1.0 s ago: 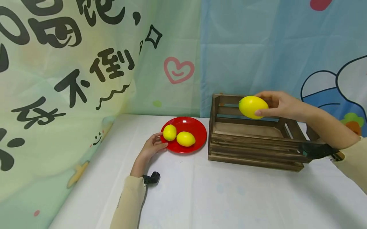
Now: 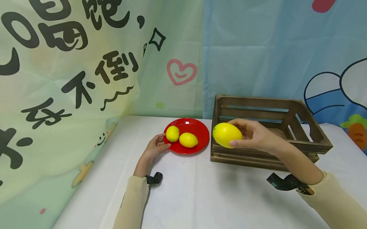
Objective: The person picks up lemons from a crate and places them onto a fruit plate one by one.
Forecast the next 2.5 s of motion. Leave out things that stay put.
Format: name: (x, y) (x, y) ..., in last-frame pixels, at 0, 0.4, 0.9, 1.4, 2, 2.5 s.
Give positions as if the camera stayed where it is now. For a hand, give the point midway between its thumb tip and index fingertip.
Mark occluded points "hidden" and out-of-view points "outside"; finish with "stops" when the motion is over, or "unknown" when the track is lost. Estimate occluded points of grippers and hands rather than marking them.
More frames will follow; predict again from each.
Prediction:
yellow lemon: (227, 135) (199, 153) (181, 153) (181, 146) (183, 142) (184, 144)
yellow lemon: (188, 140) (188, 140) (188, 140) (188, 140) (190, 128) (189, 127)
right hand: (232, 135) (205, 153) (188, 152) (188, 145) (190, 141) (191, 142)

